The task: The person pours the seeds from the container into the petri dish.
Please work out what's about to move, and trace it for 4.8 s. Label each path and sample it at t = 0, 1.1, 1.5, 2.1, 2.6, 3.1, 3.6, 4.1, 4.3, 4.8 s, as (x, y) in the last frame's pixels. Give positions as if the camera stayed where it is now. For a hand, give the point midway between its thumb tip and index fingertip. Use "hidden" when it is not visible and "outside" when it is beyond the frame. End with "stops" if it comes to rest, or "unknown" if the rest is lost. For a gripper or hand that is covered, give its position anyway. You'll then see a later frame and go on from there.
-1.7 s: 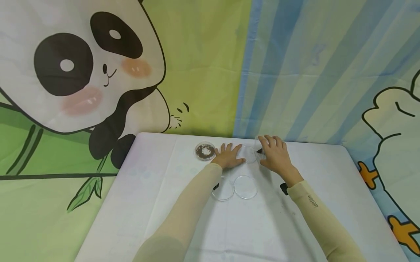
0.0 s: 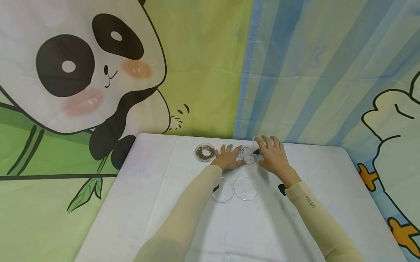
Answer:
clear plastic seed container: (261, 148) (260, 149) (260, 149) (259, 148) (259, 147) (259, 148) (264, 150) (268, 151) (270, 153) (274, 155)
right hand: (257, 150) (255, 150) (255, 150) (254, 150) (254, 149) (256, 149) (264, 149) (270, 150) (272, 151) (277, 156)

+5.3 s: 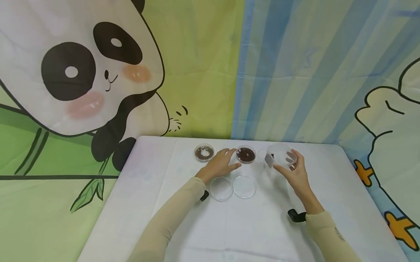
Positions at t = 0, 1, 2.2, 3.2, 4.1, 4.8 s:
clear plastic seed container: (279, 157) (316, 175) hidden (316, 177) stops
right hand: (284, 157) (323, 172) (291, 154) (270, 154) (267, 154) (262, 149)

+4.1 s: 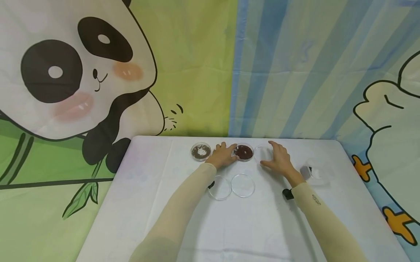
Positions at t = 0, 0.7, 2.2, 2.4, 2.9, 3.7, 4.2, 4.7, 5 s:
clear round petri dish lid: (264, 154) (262, 149) (244, 148) (244, 148) (242, 149) stops
left hand: (236, 151) (236, 151) (236, 151) (236, 151) (232, 152) (231, 153) (231, 153) (219, 165) (212, 183)
right hand: (265, 151) (259, 147) (241, 145) (241, 145) (239, 145) (237, 148) (239, 148) (253, 161) (260, 176)

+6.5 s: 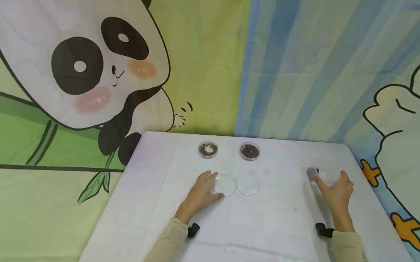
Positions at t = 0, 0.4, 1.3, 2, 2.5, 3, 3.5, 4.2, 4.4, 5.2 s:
clear plastic seed container: (323, 174) (324, 174) (299, 168) (267, 172) (252, 175) (247, 174) (242, 172) stops
right hand: (330, 175) (332, 176) (302, 168) (268, 172) (254, 174) (245, 175) (238, 174) (235, 175) stops

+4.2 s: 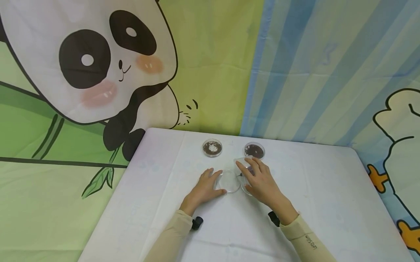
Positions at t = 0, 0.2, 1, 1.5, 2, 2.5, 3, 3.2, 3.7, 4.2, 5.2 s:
clear plastic seed container: (245, 171) (245, 171) (245, 171) (245, 171) (245, 171) (245, 171) (244, 171) (244, 171) (244, 171) (245, 171) (261, 170)
right hand: (240, 176) (240, 176) (240, 176) (240, 176) (240, 176) (240, 176) (239, 176) (239, 176) (239, 176) (240, 176) (264, 171)

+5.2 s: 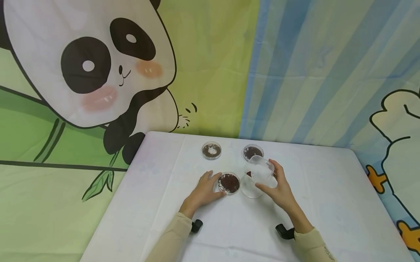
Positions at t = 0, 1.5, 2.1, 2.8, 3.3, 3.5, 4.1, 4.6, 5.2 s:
clear plastic seed container: (259, 172) (303, 167) (320, 172) (321, 176) stops
right hand: (263, 172) (308, 169) (324, 173) (326, 176) (327, 177) (329, 177) (305, 171) (269, 181) (256, 187)

